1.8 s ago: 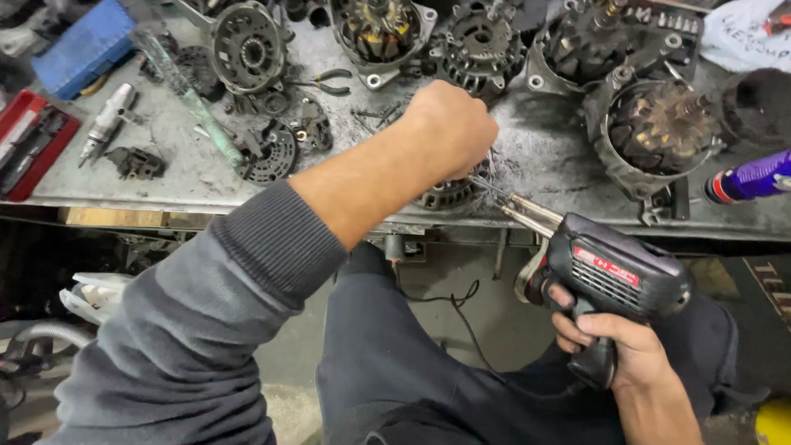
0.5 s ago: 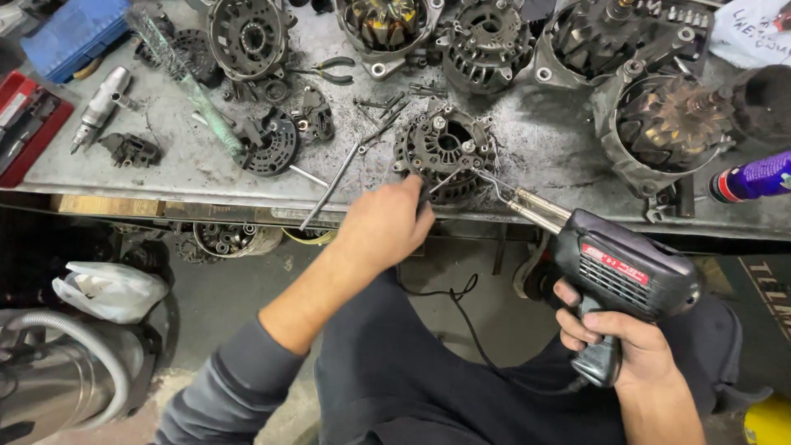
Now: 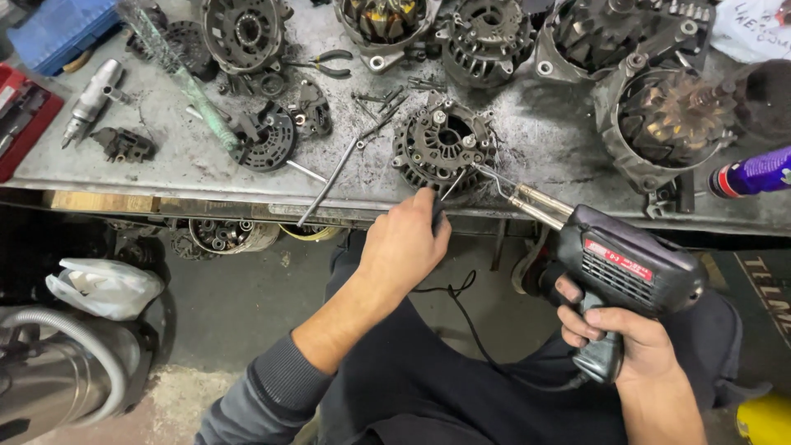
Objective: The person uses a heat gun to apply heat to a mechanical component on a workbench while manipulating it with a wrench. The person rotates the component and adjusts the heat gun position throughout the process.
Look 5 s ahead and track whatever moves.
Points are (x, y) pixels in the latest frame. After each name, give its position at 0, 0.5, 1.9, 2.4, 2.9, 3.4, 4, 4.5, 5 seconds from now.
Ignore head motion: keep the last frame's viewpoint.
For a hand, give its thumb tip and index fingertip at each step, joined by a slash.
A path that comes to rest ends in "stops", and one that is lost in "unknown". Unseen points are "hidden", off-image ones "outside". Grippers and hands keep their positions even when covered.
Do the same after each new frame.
black-handled screwdriver: (440, 203) (446, 202) (441, 185) (438, 181) (438, 181) (445, 194) (448, 191) (447, 193) (482, 172)
left hand: (441, 220)/(423, 210) (446, 224)/(433, 204) (415, 197)/(404, 122) (406, 196)/(410, 114) (403, 190)/(411, 124) (438, 217)/(416, 146) (453, 197)/(423, 169) (445, 210)/(429, 184) (464, 185)/(456, 190)

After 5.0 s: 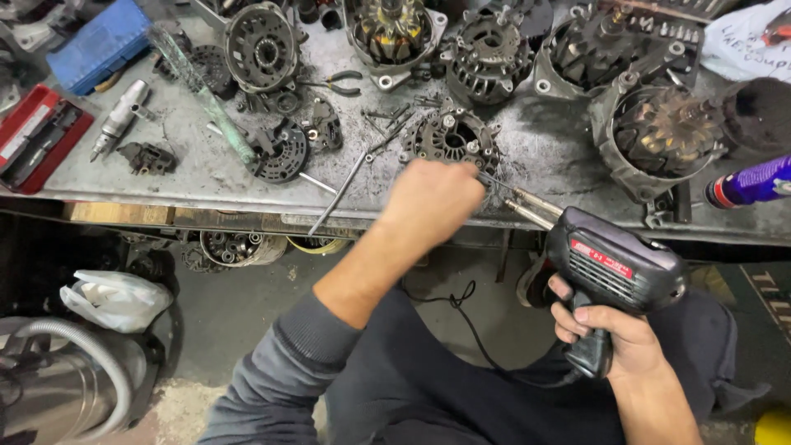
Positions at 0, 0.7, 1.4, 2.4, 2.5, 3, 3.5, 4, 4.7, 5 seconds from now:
black soldering gun with red label: (607, 265) (604, 265) (604, 264) (604, 261) (604, 261) (609, 265) (610, 268) (591, 280) (597, 276) (595, 267)
black-handled screwdriver: (476, 177) (433, 189) (443, 192) (446, 186) (445, 184) (442, 180) (443, 184) (453, 189) (451, 195) (448, 189)
left hand: (460, 189)/(453, 194) (425, 208)/(412, 194) (436, 209)/(423, 199) (429, 201)/(429, 182) (417, 189)/(423, 153) (415, 182)/(408, 156) (412, 189)/(407, 165) (441, 211)/(414, 143) (459, 204)/(427, 172) (452, 203)/(423, 163)
right hand: (584, 322)/(569, 258) (581, 323)/(564, 259) (581, 322)/(562, 257) (581, 319)/(563, 255) (581, 322)/(565, 255) (585, 323)/(572, 259) (586, 326)/(574, 260) (556, 329)/(552, 278) (562, 328)/(558, 271) (560, 319)/(552, 269)

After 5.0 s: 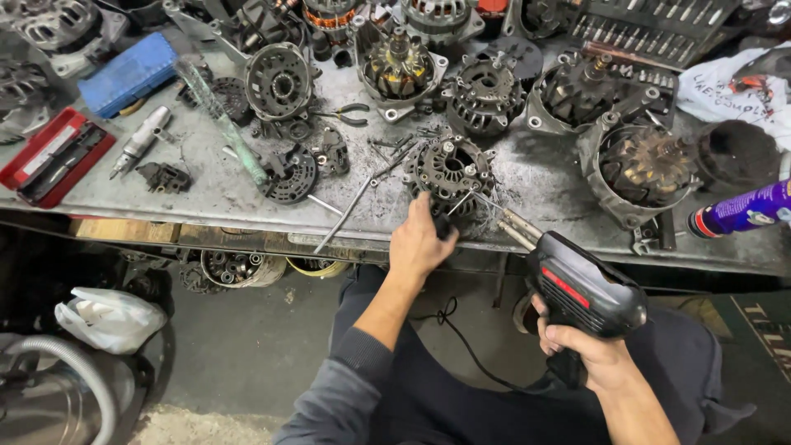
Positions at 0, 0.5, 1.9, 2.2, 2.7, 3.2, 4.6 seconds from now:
black-handled screwdriver: (446, 215) (437, 216) (433, 192) (441, 183) (445, 180) hidden hidden
left hand: (451, 228)/(424, 190) (434, 228)/(421, 217) (417, 195)/(410, 188) (428, 184)/(419, 179) (425, 181)/(420, 178) (446, 164)/(445, 163) (438, 165)/(438, 163)
right hand: (550, 337)/(543, 290) (550, 339)/(545, 285) (558, 332)/(546, 277) (560, 331)/(549, 272) (558, 332)/(550, 274) (558, 330)/(548, 273) (554, 326)/(541, 269)

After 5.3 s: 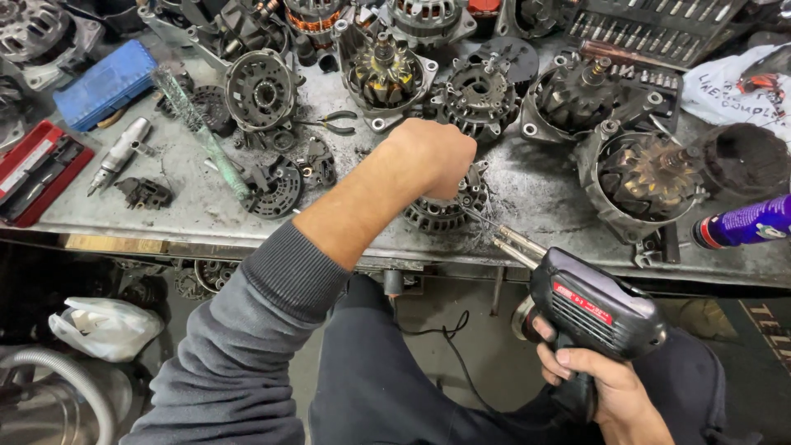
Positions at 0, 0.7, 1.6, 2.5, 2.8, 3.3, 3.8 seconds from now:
left hand: (433, 179)/(434, 177) (485, 188)/(475, 189) (472, 182)/(475, 176) (455, 184)/(453, 179) (446, 184)/(453, 181) (443, 187)/(441, 175) (441, 183)/(442, 178)
right hand: (563, 362)/(550, 297) (569, 360)/(549, 317) (572, 355)/(550, 328) (574, 360)/(552, 328) (573, 362)/(554, 306) (571, 362)/(556, 296) (574, 359)/(558, 295)

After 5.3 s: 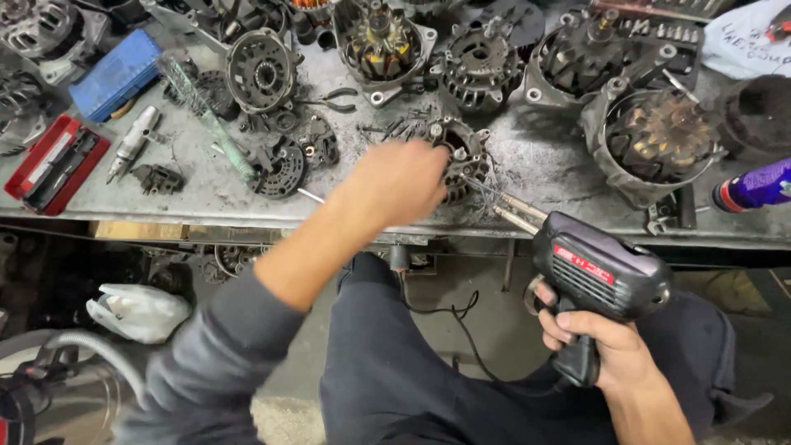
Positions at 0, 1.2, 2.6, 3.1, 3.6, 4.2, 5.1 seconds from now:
black soldering gun with red label: (592, 269) (557, 293) (562, 294) (566, 288) (573, 284) (566, 282) (565, 286)
black-handled screwdriver: hidden (418, 207) (423, 208) (417, 194) (417, 189) (430, 196) (414, 209)
alternator housing with rectifier: (452, 161) (452, 161) (452, 161) (434, 157) (437, 158) (432, 157) (426, 158)
left hand: (432, 182)/(417, 176) (418, 225)/(413, 199) (420, 227)/(401, 179) (393, 205)/(391, 138) (388, 189)/(394, 138) (409, 216)/(412, 144) (425, 221)/(391, 190)
right hand: (566, 327)/(549, 265) (521, 333)/(519, 293) (524, 336)/(522, 293) (531, 338)/(531, 284) (534, 335)/(537, 277) (527, 334)/(528, 276) (527, 339)/(530, 276)

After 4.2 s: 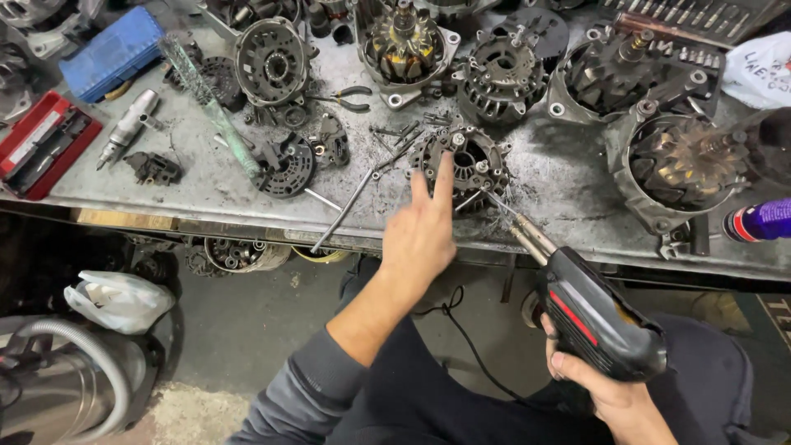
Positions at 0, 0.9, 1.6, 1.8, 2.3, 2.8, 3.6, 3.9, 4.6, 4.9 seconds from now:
black soldering gun with red label: (599, 314) (597, 318) (585, 324) (588, 323) (591, 323) (597, 321) (600, 310) (606, 309) stops
black-handled screwdriver: (456, 209) (437, 220) (445, 216) (448, 218) (455, 214) (447, 217) (444, 195) (445, 189) (448, 187) (457, 205)
left hand: (432, 228)/(442, 152) (447, 234)/(413, 198) (444, 220)/(432, 220) (450, 225)/(435, 222) (454, 224)/(442, 215) (449, 228)/(439, 195) (416, 196)/(417, 137) (418, 170)/(419, 160) (417, 185)/(422, 134) (434, 224)/(427, 149)
right hand: (553, 365)/(557, 303) (553, 369)/(559, 303) (544, 364)/(546, 318) (547, 362)/(546, 320) (548, 365)/(551, 316) (555, 368)/(559, 313) (558, 361)/(561, 302) (560, 361)/(563, 293) (561, 360)/(562, 295) (562, 363)/(562, 309)

